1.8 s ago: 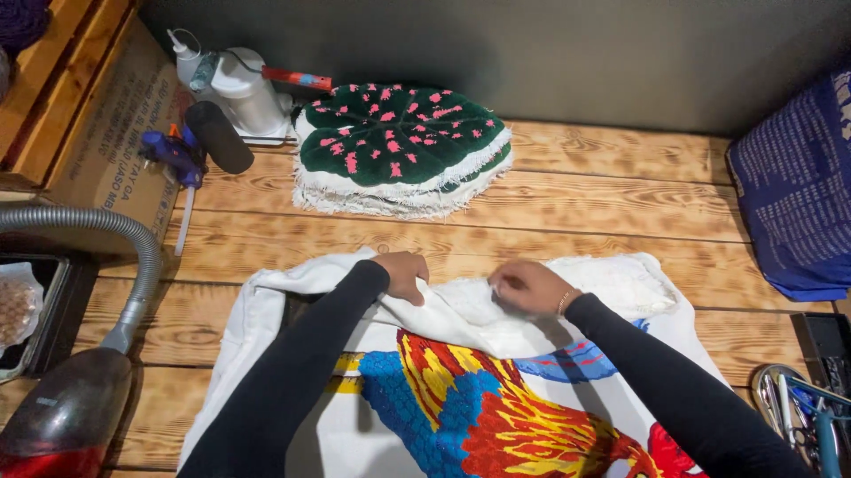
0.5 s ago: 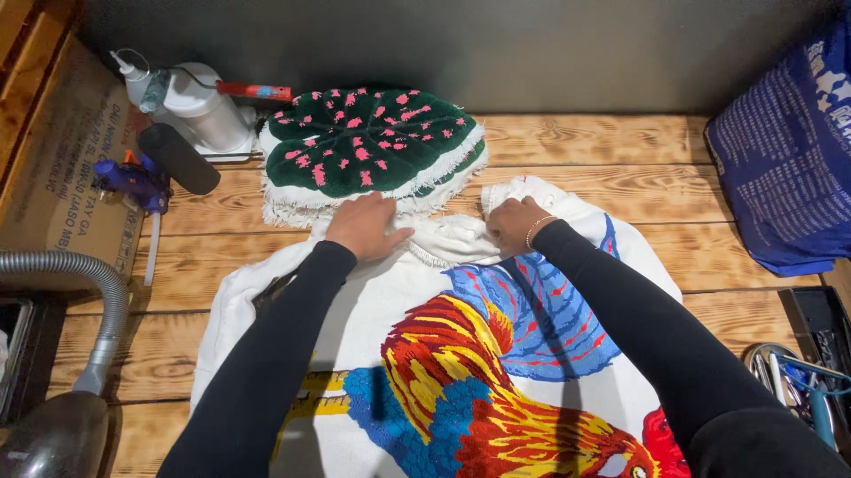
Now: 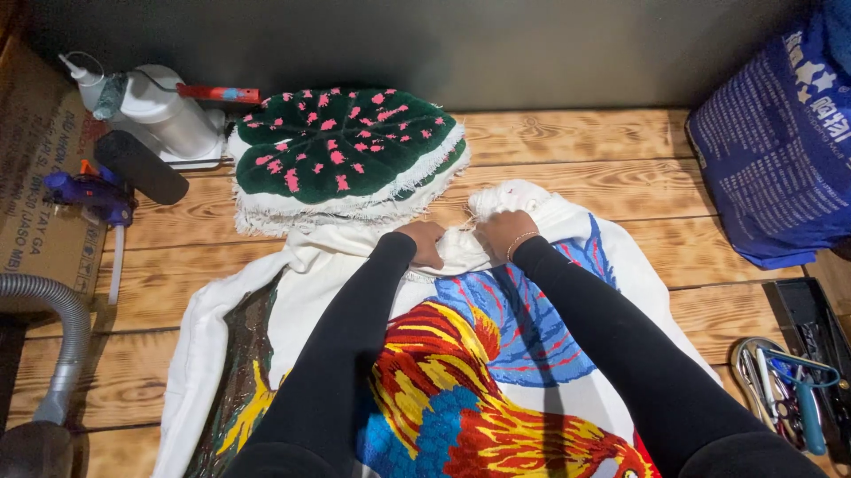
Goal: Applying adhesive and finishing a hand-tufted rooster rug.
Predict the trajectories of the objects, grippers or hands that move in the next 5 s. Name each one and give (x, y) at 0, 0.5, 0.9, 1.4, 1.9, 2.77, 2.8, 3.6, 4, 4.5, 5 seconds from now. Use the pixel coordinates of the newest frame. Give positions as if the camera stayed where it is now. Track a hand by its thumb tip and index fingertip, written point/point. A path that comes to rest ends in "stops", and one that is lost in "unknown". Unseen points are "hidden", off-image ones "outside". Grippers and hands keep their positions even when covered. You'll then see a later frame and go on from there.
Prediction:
tufted rooster rug on white backing cloth: (439, 372) (432, 372) (444, 384) (445, 383) (434, 372) (453, 374) (453, 375) (433, 370) (431, 367) (428, 378) (419, 387)
left hand: (439, 264)/(444, 233) (439, 228)/(444, 206) (443, 368)/(445, 366) (452, 307)/(426, 319) (489, 350)/(481, 283) (488, 299)/(484, 263) (489, 296)/(488, 253) (466, 252)/(462, 229) (363, 251)/(356, 241) (303, 250)/(299, 237) (284, 303)/(267, 287)
right hand: (485, 242)/(484, 234) (498, 223)/(494, 206) (580, 343)/(570, 322) (551, 316)/(552, 301) (530, 217)/(532, 217) (628, 294)/(633, 269) (618, 303)/(623, 271) (721, 345)/(711, 350) (580, 310)/(587, 295) (409, 274)/(424, 288) (341, 243)/(364, 263)

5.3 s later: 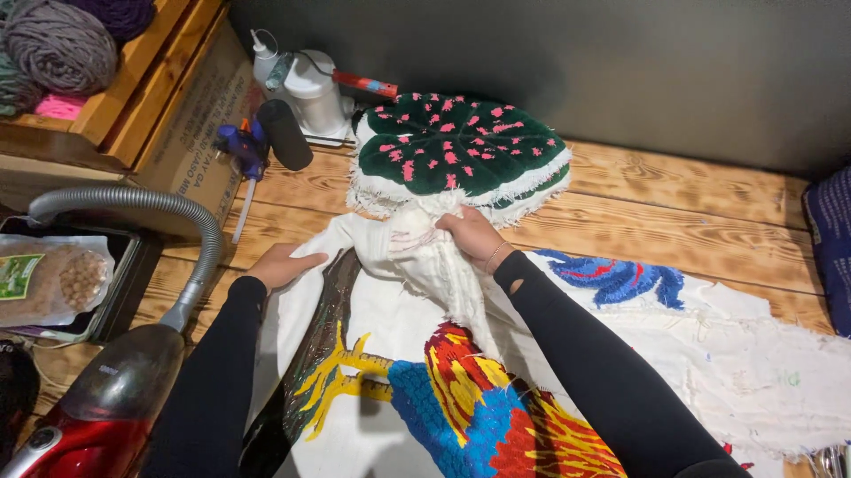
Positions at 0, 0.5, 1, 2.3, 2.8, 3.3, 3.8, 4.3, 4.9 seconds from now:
tufted rooster rug on white backing cloth: (485, 378) (482, 373) (475, 370) (456, 375) (484, 390) (514, 395) (516, 366) (522, 348) (537, 336)
left hand: (325, 258)/(318, 251) (285, 241)/(277, 246) (325, 250)/(335, 257) (236, 310)/(219, 299) (404, 362)/(418, 333) (418, 381)/(415, 351) (499, 282)/(498, 271) (528, 244)/(533, 229) (559, 234)/(561, 215)
right hand: (439, 222)/(431, 218) (456, 215)/(440, 205) (354, 338)/(375, 322) (417, 374)/(404, 326) (518, 367)/(521, 359) (594, 371)/(593, 365) (632, 293)/(627, 253) (638, 235)/(641, 223) (624, 236)/(618, 220)

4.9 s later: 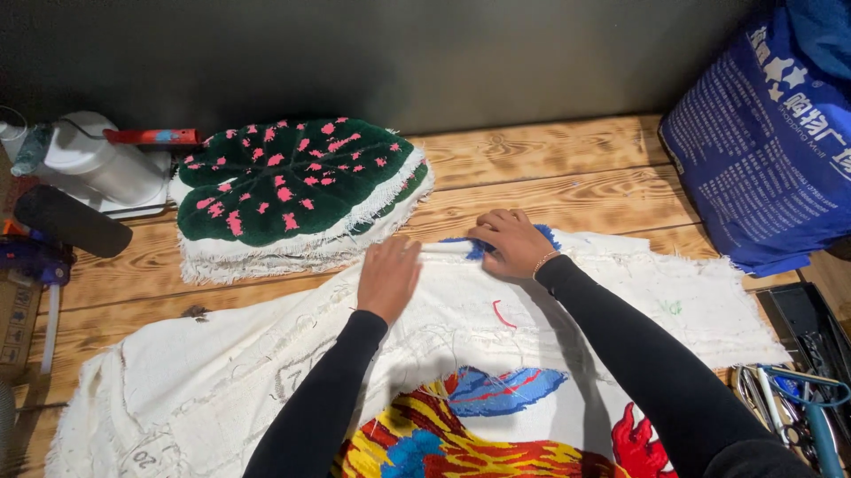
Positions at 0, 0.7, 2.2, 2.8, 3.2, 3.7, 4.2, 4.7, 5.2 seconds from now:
tufted rooster rug on white backing cloth: (419, 392) (422, 380) (445, 356) (445, 354) (444, 355) (436, 363) (429, 368) (442, 362) (441, 361)
left hand: (419, 265)/(416, 243) (460, 306)/(448, 260) (449, 240)/(442, 234) (429, 213)/(434, 209) (471, 258)/(462, 221) (459, 340)/(467, 292) (490, 266)/(481, 239) (447, 212)/(440, 219) (540, 281)/(536, 241)
right hand: (487, 250)/(478, 233) (524, 249)/(536, 231) (537, 237)/(541, 228) (532, 196)/(537, 196) (531, 217)/(534, 203) (611, 269)/(593, 242) (602, 297)/(596, 260) (606, 285)/(599, 245) (656, 286)/(681, 260)

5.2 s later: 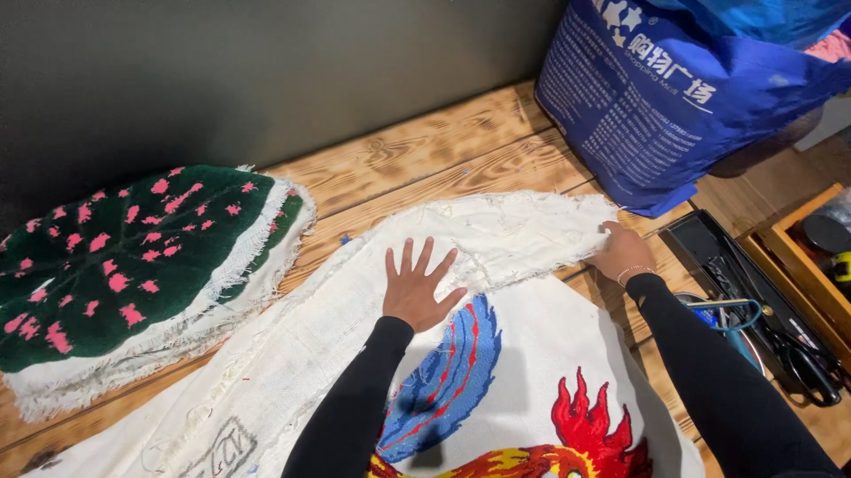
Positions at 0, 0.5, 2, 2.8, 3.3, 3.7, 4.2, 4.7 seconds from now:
tufted rooster rug on white backing cloth: (386, 405) (390, 405) (391, 408) (374, 443) (381, 465) outside outside outside
left hand: (465, 292)/(452, 249) (463, 294)/(457, 255) (458, 298)/(462, 277) (351, 323)/(348, 302) (574, 434)/(561, 366) (577, 421)/(555, 366) outside outside
right hand: (587, 258)/(605, 225) (600, 277)/(597, 280) (495, 282)/(486, 264) (558, 341)/(568, 298) (642, 365)/(648, 344) outside/(672, 464) outside outside/(671, 474)

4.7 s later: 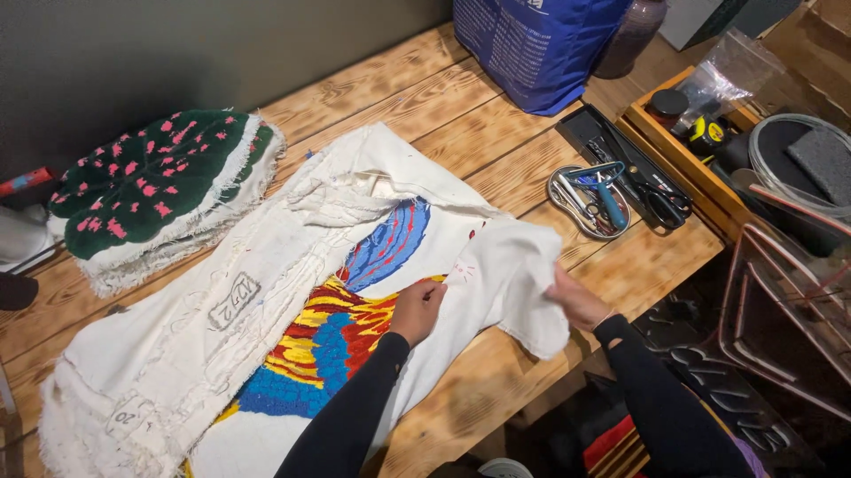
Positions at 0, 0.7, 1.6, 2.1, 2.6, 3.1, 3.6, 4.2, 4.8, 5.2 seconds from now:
tufted rooster rug on white backing cloth: (319, 308) (309, 324) (308, 331) (330, 319) (339, 309) (319, 313) (316, 312) (323, 310) (328, 316) (325, 325)
left hand: (444, 289)/(442, 291) (406, 447)/(395, 425) (418, 431)/(398, 421) (521, 351)/(521, 341) (467, 289)/(480, 295) (511, 288)/(516, 281) (519, 279)/(530, 289) (486, 290)/(483, 303) (444, 314)/(445, 306) (398, 293)/(389, 289)
right hand: (548, 282)/(538, 264) (567, 296)/(557, 296) (609, 294)/(614, 290) (538, 317)/(531, 277) (470, 381)/(457, 332) (513, 251)/(520, 260) (515, 265)/(511, 258) (516, 264)/(509, 252) (492, 298)/(492, 288) (473, 315)/(475, 300)

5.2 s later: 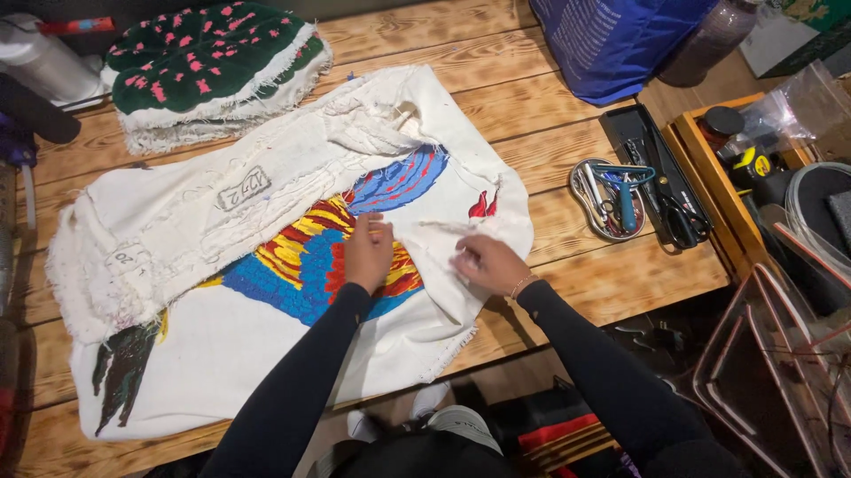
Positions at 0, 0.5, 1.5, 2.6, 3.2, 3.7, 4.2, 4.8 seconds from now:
tufted rooster rug on white backing cloth: (312, 232) (302, 230) (301, 241) (271, 254) (256, 255) (275, 249) (236, 273) (228, 286)
left hand: (389, 224)/(382, 219) (408, 327)/(410, 307) (355, 304)/(363, 304) (246, 365)/(248, 360) (213, 397)/(198, 417) (166, 393)/(175, 382) (105, 448)/(114, 445) outside
right hand: (453, 264)/(460, 252) (457, 339)/(453, 314) (421, 309)/(419, 277) (304, 328)/(318, 319) (235, 403)/(245, 391) (223, 378)/(236, 389) (145, 417)/(125, 434) (145, 350)/(142, 350)

